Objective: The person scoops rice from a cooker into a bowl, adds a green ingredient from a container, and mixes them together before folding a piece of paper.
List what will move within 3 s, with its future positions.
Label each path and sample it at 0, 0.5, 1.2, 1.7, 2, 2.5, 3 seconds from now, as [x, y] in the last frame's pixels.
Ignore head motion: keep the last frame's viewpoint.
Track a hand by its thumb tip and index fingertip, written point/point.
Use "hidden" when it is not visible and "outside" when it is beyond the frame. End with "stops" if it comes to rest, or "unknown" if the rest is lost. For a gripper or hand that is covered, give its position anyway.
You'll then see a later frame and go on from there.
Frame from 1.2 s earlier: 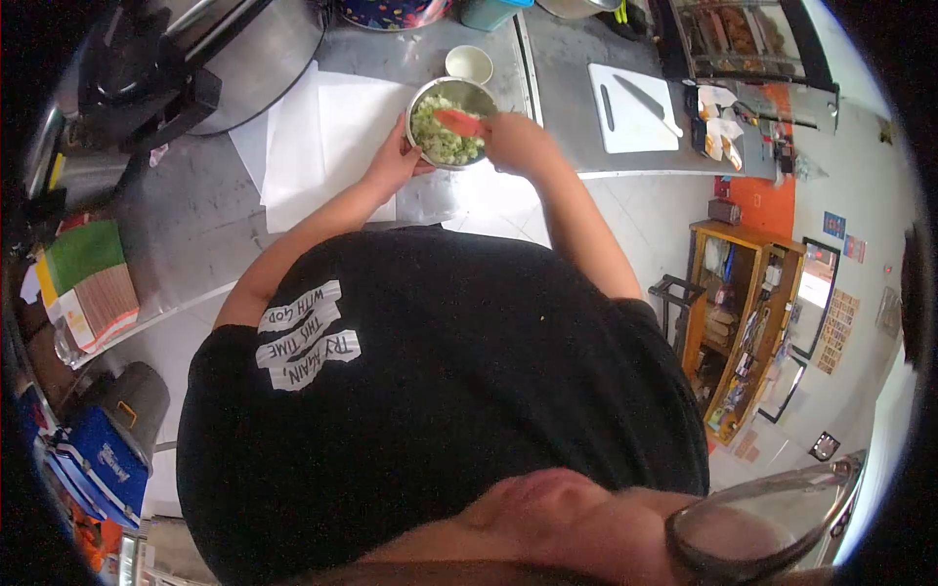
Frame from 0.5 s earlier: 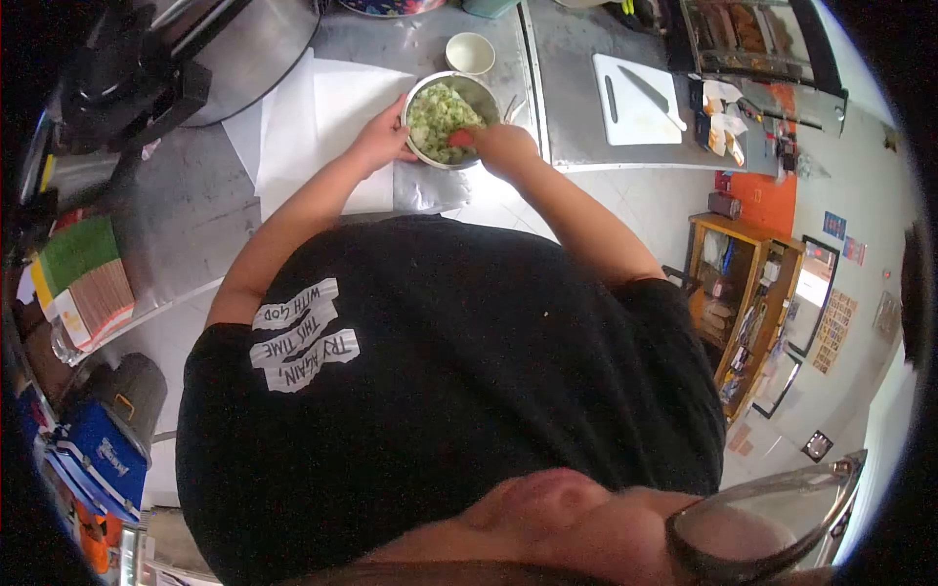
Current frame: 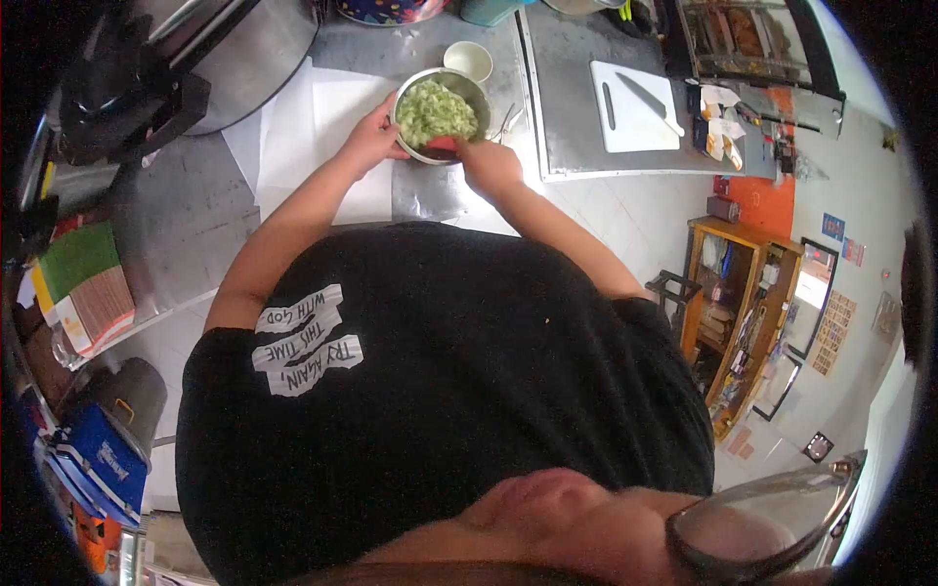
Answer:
metal bowl of green rice mixture: [441, 116] [456, 100] stops
red plastic spoon: [451, 145] [459, 112] [485, 111] [485, 111] [485, 111] [485, 111] hidden
white sheet of paper: [325, 144] [325, 144] [320, 151] [331, 152] [334, 155] [260, 271] hidden
left hand: [404, 122]/[401, 101] [422, 132]/[417, 101] [258, 175]/[236, 160] [275, 193]/[264, 166] [336, 161]/[327, 128] [261, 234]/[243, 208] [683, 410]/[668, 396]
right hand: [464, 159]/[466, 156] [475, 126]/[457, 121] [289, 187]/[296, 166] [382, 183]/[391, 176] [482, 165]/[452, 174] [718, 468]/[705, 491] [722, 501]/[728, 494]

